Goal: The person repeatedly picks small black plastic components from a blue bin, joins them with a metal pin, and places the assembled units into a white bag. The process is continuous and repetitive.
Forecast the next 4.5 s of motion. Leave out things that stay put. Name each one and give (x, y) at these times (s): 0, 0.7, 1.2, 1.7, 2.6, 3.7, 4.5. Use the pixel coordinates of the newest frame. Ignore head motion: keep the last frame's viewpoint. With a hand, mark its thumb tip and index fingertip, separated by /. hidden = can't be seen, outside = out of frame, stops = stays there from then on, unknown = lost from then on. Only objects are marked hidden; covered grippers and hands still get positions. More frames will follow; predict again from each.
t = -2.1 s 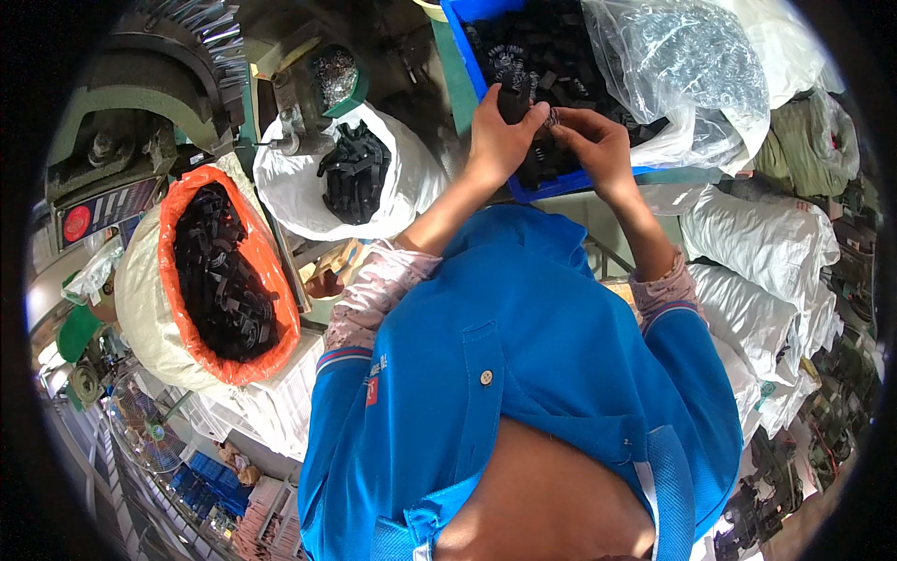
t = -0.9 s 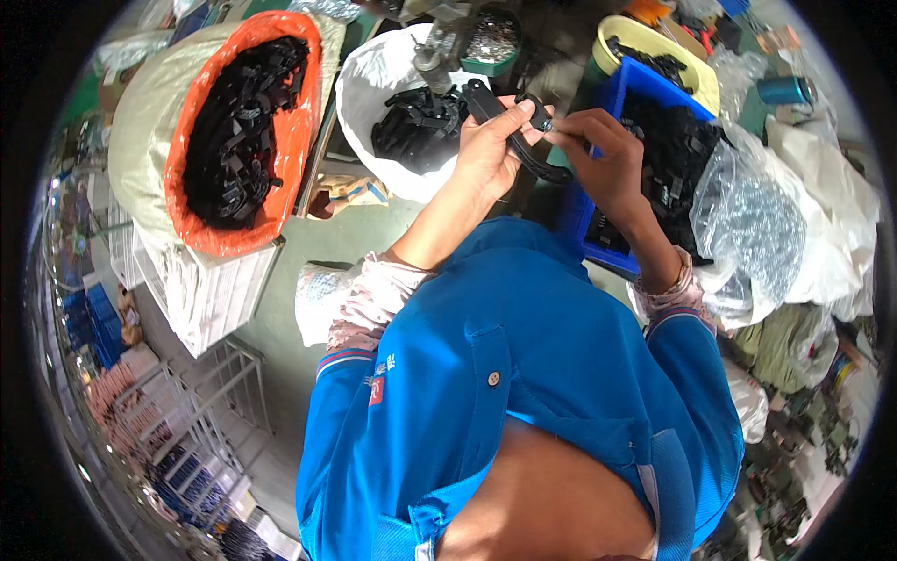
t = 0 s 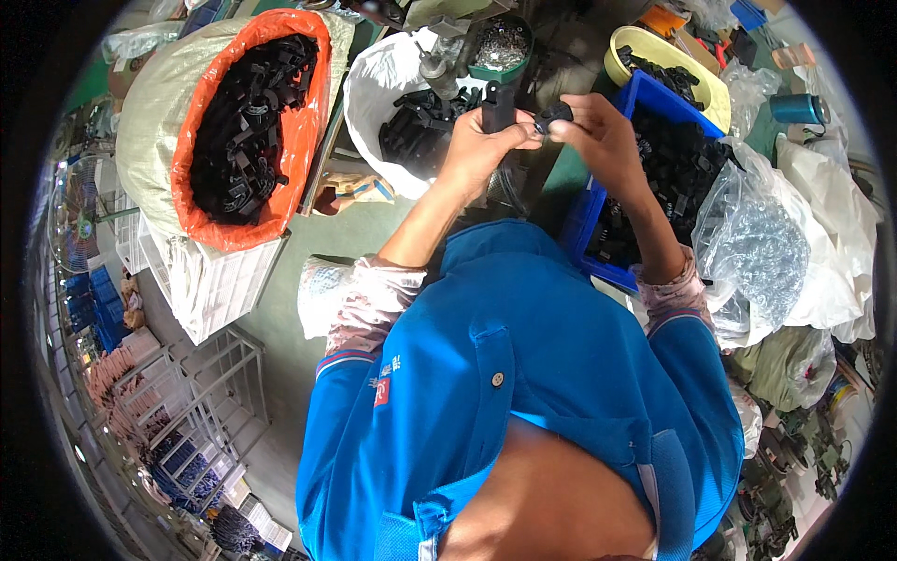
curved black plastic lever: (500, 140) (491, 141) (502, 174) (511, 176) (511, 149) (433, 123) (406, 81)
small black plastic block: (558, 115) (553, 124) (566, 106) (558, 126) (537, 127) (458, 98) (425, 71)
short black plastic link: hidden hidden hidden hidden (625, 56) (505, 84) (464, 70)
left hand: (528, 129)/(529, 121) (520, 118)/(519, 112) (520, 155)/(535, 130) (536, 160)/(548, 136) (531, 138)/(518, 145) (457, 122)/(436, 123) (412, 89)/(413, 70)
right hand: (555, 131)/(562, 104) (569, 126)/(561, 114) (584, 100)/(575, 91) (576, 111)/(569, 105) (631, 48)/(629, 51) (517, 88)/(511, 60) (464, 81)/(459, 60)

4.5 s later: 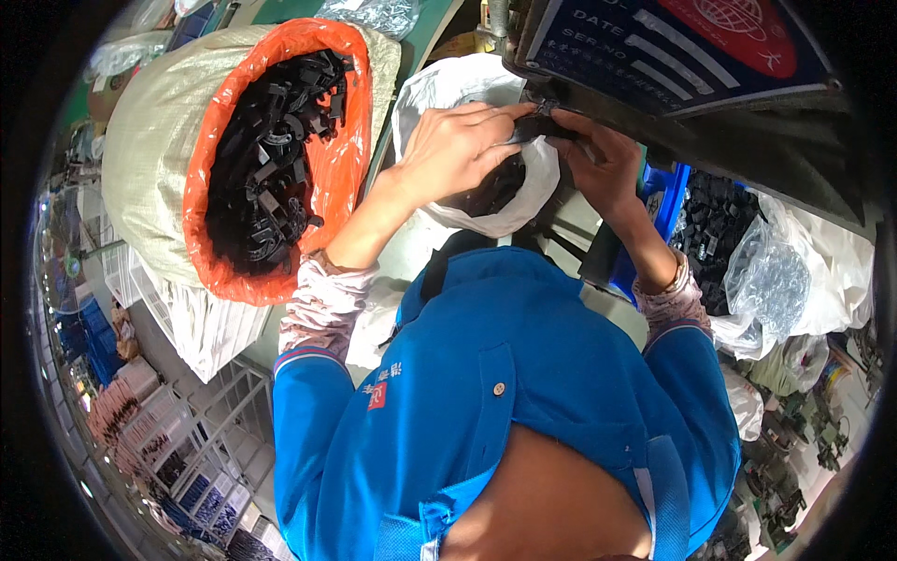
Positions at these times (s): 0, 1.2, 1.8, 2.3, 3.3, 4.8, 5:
curved black plastic lever: (505, 137) (503, 117) (495, 150) hidden hidden hidden hidden
curved black plastic lever: hidden hidden hidden hidden (471, 184) (668, 243) (672, 239)
short black plastic link: (559, 129) (571, 112) hidden hidden hidden hidden hidden
left hand: (511, 148)/(512, 125) (505, 131)/(503, 114) (469, 146)/(476, 124) (324, 134)/(333, 125) (453, 144)/(463, 130) (683, 259)/(684, 246) (687, 255)/(685, 240)
right hand: (557, 140)/(556, 119) (575, 112)/(569, 90) (590, 102)/(592, 85) (578, 118)/(573, 113) (683, 236)/(692, 202) (695, 261)/(688, 250) (690, 267)/(689, 256)

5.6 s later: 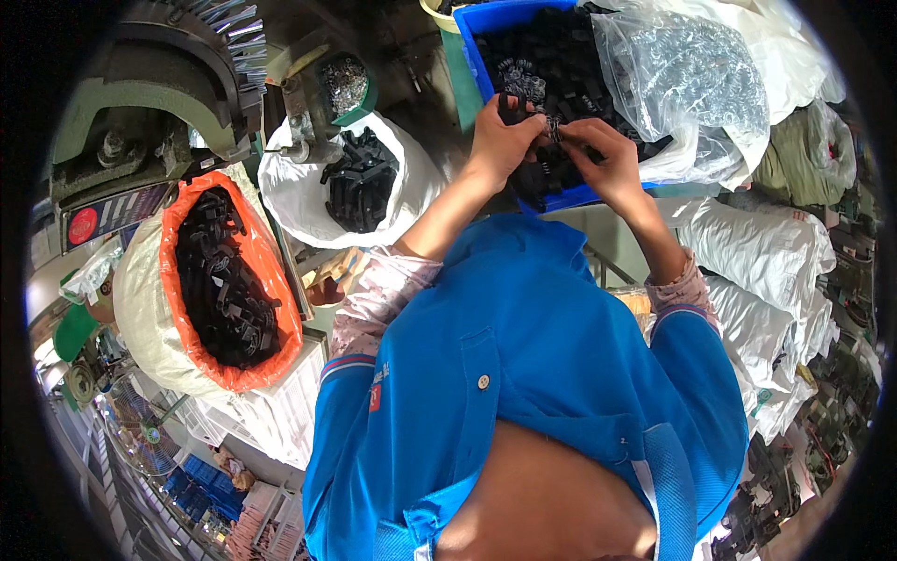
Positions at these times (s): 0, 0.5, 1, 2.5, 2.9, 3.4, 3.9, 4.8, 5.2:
curved black plastic lever: (513, 119) (489, 121) (407, 161) (384, 199) (401, 204) (414, 199) (394, 168) (360, 174) (330, 198)
small black plastic block: hidden hidden (424, 142) (400, 114) (400, 113) (412, 148) (395, 134) (363, 144) (335, 176)
small metal spring: (552, 129) (542, 121) (423, 141) (384, 126) (399, 137) hidden hidden hidden hidden
short black plastic link: hidden hidden hidden hidden hidden hidden hidden (391, 104) (355, 148)
left hand: (541, 115)/(531, 109) (522, 119)/(515, 107) (436, 146)/(420, 129) (362, 153)/(369, 150) (404, 174)/(404, 151) (421, 159)/(413, 143) (416, 151)/(404, 165) (377, 165)/(364, 182) (348, 194)/(330, 208)
right hand: (568, 145)/(564, 128) (554, 118)/(549, 103) (438, 136)/(432, 128) (411, 102)/(399, 105) (402, 96)/(396, 96) (415, 130)/(411, 129) (427, 19)/(421, 22) (404, 95)/(392, 81) (368, 145)/(351, 133)

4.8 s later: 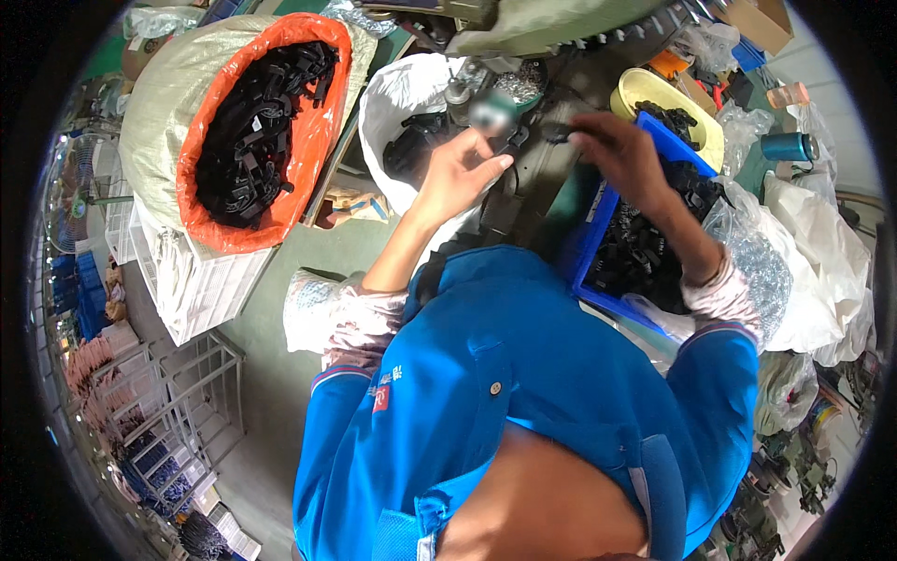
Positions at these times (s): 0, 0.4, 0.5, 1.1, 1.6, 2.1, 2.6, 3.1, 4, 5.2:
curved black plastic lever: (488, 157) (448, 151) (434, 146) (432, 100) (451, 91) (433, 88) (416, 121) hidden hidden hidden
curved black plastic lever: hidden hidden hidden hidden hidden hidden hidden hidden (420, 200) (564, 197)
small black plastic block: (513, 139) (471, 141) (456, 134) (452, 93) (470, 85) (454, 83) hidden hidden hidden hidden
short black plastic link: (559, 133) (508, 137) (491, 130) (485, 92) (508, 91) (532, 110) hidden hidden hidden hidden
left hand: (508, 163)/(484, 165) (467, 163)/(441, 159) (451, 157)/(431, 150) (432, 113)/(434, 99) (454, 100)/(463, 77) (432, 101)/(434, 86) (419, 133)/(421, 104) (248, 125)/(245, 111) (405, 148)/(461, 161) (586, 222)/(595, 205)
right hand: (576, 138)/(574, 120) (521, 145)/(517, 124) (505, 138)/(502, 116) (476, 106)/(480, 86) (499, 100)/(502, 86) (533, 103)/(536, 86) (553, 97)/(559, 83) (535, 94)/(536, 84) (573, 182)/(576, 175) (599, 258)/(597, 250)

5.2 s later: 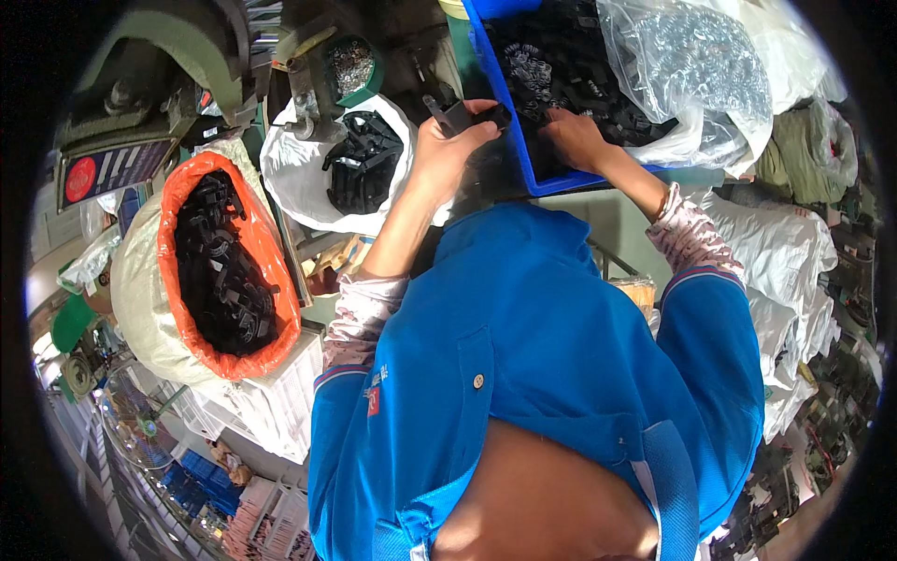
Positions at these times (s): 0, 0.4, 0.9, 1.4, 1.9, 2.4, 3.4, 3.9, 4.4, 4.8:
curved black plastic lever: (454, 123) (435, 133) (427, 129) (384, 159) (373, 166) (380, 170) (415, 179) (422, 174) (413, 137) (416, 141)
small black plastic block: (495, 118) (469, 134) (456, 124) (408, 138) (418, 125) (419, 111) (420, 101) (425, 110) stops
small metal spring: hidden hidden (469, 112) (409, 135) (401, 138) (398, 123) (419, 126) hidden hidden hidden
left hand: (492, 126)/(489, 106) (462, 133)/(461, 116) (465, 137)/(447, 114) (420, 145)/(397, 135) (397, 148)/(383, 140) (383, 143)/(371, 134) (425, 150)/(427, 128) (425, 139)/(428, 126) (435, 123)/(409, 117) (426, 131)/(413, 152)
right hand: (556, 142)/(549, 136) (569, 138)/(561, 129) (483, 103)/(475, 101) (422, 126)/(406, 123) (428, 124)/(411, 122) (433, 107)/(417, 102) (425, 84)/(412, 82) (432, 91)/(420, 89) (440, 101)/(431, 101) outside

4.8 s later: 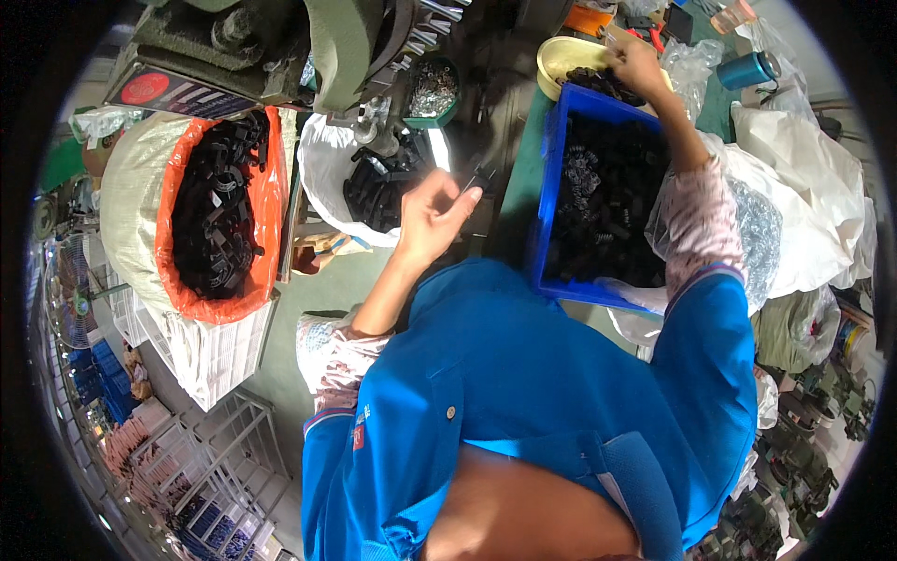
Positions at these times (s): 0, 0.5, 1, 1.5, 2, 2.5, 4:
curved black plastic lever: (460, 196) (441, 174) (394, 178) (366, 170) (346, 130) (359, 126) hidden
small black plastic block: (479, 177) (458, 156) (413, 162) (382, 156) (358, 119) (374, 118) hidden
short black plastic link: hidden (606, 78) (452, 147) (414, 146) (394, 113) (412, 110) hidden
left hand: (474, 192)/(452, 204) (460, 183)/(442, 194) (413, 186)/(390, 189) (374, 182)/(359, 182) (344, 144)/(347, 118) (365, 138)/(372, 112) (231, 236)/(222, 225)
right hand: (609, 65)/(612, 65) (618, 85)/(612, 76) (465, 154)/(458, 131) (411, 157)/(405, 136) (391, 127)/(385, 107) (408, 122)/(408, 105) (487, 89)/(490, 79)

